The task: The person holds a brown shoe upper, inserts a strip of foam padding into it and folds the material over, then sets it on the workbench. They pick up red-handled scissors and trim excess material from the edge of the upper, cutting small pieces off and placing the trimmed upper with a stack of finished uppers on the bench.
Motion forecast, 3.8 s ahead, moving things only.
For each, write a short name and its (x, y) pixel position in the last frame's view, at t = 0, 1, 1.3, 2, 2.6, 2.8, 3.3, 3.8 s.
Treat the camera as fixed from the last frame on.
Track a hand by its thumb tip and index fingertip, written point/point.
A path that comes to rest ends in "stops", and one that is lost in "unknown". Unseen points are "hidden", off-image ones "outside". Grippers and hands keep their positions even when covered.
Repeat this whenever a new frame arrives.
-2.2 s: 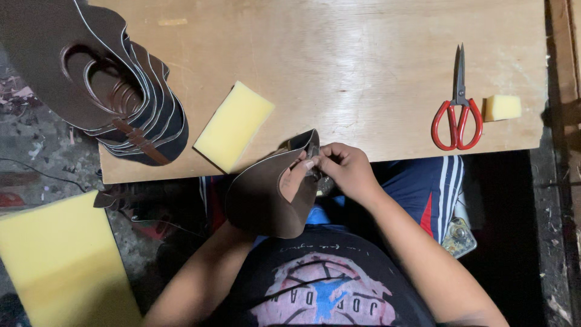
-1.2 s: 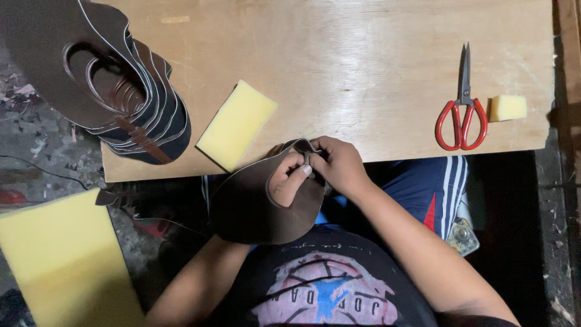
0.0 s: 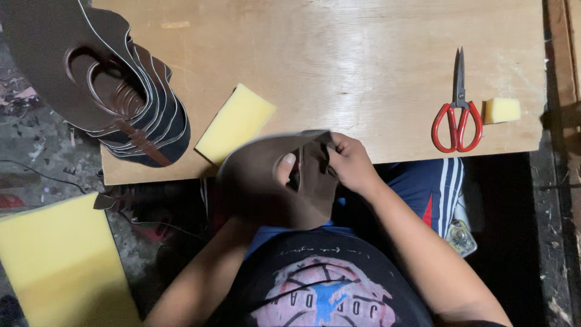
brown and black shoe upper: (277, 182) (314, 210) (298, 217) (295, 218) (299, 194) (299, 214) (299, 214) (307, 239)
left hand: (293, 161)/(302, 156) (292, 160)/(307, 160) (293, 163)/(307, 157) (292, 160)/(296, 160) (297, 165)/(300, 164) (302, 170)/(305, 165) (308, 178)/(314, 165) (306, 177)/(309, 173)
right hand: (317, 150)/(311, 148) (308, 178)/(306, 165) (305, 180)/(300, 168) (308, 176)/(320, 172) (305, 175)/(311, 170) (309, 173)/(314, 169) (337, 163)/(332, 158) (321, 182)/(332, 175)

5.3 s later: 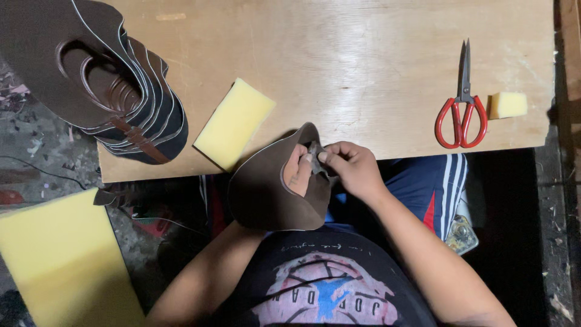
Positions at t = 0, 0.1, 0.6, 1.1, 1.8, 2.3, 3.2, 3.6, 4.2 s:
brown and black shoe upper: (277, 184) (276, 186) (278, 176) (286, 212) (300, 200) (289, 210) (296, 219) (292, 215) (294, 207)
left hand: (309, 158)/(311, 159) (309, 157)/(311, 160) (303, 155)/(310, 155) (295, 156)/(302, 147) (300, 158)/(307, 150) (300, 160)/(299, 152) (294, 157)/(297, 154) (296, 163)/(301, 162) (288, 158)/(300, 162)
right hand: (322, 157)/(322, 157) (323, 155)/(324, 154) (327, 157)/(323, 153) (316, 167)/(318, 155) (307, 168)/(307, 161) (311, 164)/(322, 157) (315, 162)/(322, 161) (321, 159)/(317, 157) (314, 181)/(323, 169)

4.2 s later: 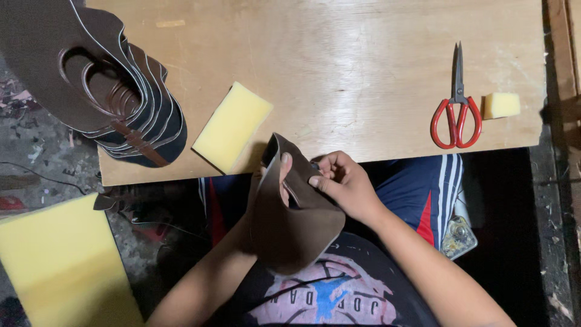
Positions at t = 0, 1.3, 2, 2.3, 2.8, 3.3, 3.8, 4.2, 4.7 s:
brown and black shoe upper: (292, 209) (366, 102) (358, 132) (346, 123) (325, 241) (322, 246) (321, 255) (322, 235) (295, 238)
left hand: (286, 160)/(298, 164) (324, 141)/(327, 140) (312, 151)/(302, 136) (315, 161)/(313, 143) (311, 175)/(320, 160) (309, 180)/(313, 171) (311, 184)/(309, 185) (287, 166)/(293, 161) (289, 172)/(297, 180)
right hand: (312, 183)/(321, 171) (344, 134)/(348, 129) (344, 134)/(344, 127) (339, 136)/(339, 134) (333, 175)/(339, 167) (322, 178)/(325, 173) (315, 185)/(322, 176) (324, 193)/(322, 180) (311, 195)/(318, 188)

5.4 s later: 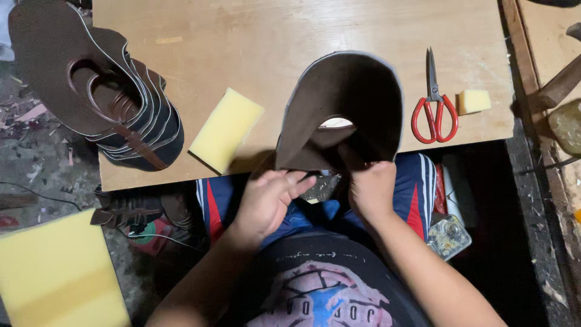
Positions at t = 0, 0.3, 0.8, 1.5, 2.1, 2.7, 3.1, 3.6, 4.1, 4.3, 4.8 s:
brown and black shoe upper: (340, 114) (318, 166) (315, 117) (330, 182) (308, 99) (347, 164) (325, 151) (291, 136) (316, 132) (332, 127) (328, 137)
left hand: (293, 176)/(297, 150) (302, 158)/(296, 149) (292, 163)/(298, 167) (298, 165)/(309, 157) (295, 127)/(294, 117) (298, 195)/(317, 204) (304, 193)/(314, 204) (299, 176)/(302, 161) (310, 186)/(312, 167) (313, 188)/(305, 163) (289, 167)/(311, 160)
right hand: (344, 151)/(347, 140) (325, 162)/(330, 157) (325, 157)/(329, 143) (363, 133)/(365, 119) (400, 123)/(411, 100) (364, 240)/(352, 225) (343, 224)/(329, 218) (339, 184)/(346, 150) (333, 179)/(322, 169) (329, 186)/(322, 171) (362, 170)/(341, 149)

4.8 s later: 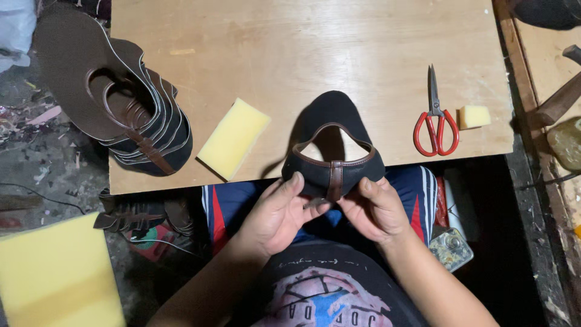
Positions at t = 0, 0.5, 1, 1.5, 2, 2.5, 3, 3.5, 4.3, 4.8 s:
brown and black shoe upper: (332, 147) (348, 147) (283, 199) (308, 231) (303, 250) (303, 252) (317, 235) (306, 231) (312, 214) (321, 182)
left hand: (294, 176)/(316, 169) (310, 183)/(324, 173) (298, 172)/(312, 159) (310, 195)/(319, 182) (305, 190)/(309, 181) (305, 200)/(303, 182) (302, 192)/(311, 180) (304, 191)/(310, 180) (279, 158)/(296, 155) (315, 174)/(325, 153)
right hand: (365, 180)/(345, 159) (355, 197)/(340, 183) (340, 211)/(322, 201) (326, 188)/(330, 184) (322, 195)/(321, 182) (318, 196)/(318, 188) (316, 199)/(314, 185) (321, 190)/(318, 182) (349, 166)/(346, 157) (347, 168)/(342, 155)

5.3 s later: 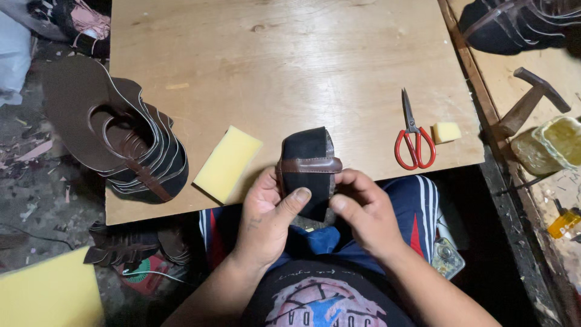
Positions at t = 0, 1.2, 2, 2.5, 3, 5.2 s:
brown and black shoe upper: (307, 174) (320, 154) (332, 157) (85, 105) (94, 115) (170, 98)
stack of shoe uppers: (120, 134) (120, 134) (120, 134) (120, 134) (130, 140) (189, 122)
rectangular yellow foam piece: (228, 163) (228, 163) (228, 163) (228, 163) (228, 163) (114, 283)
left hand: (306, 192)/(304, 172) (317, 221)/(298, 213) (296, 207)/(266, 174) (97, 154)/(82, 158) (161, 158)/(123, 136) (124, 271)/(105, 281)
right hand: (333, 199)/(331, 181) (336, 197)/(324, 188) (310, 239)/(303, 216) (362, 207)/(364, 191) (366, 202)/(368, 193) unknown

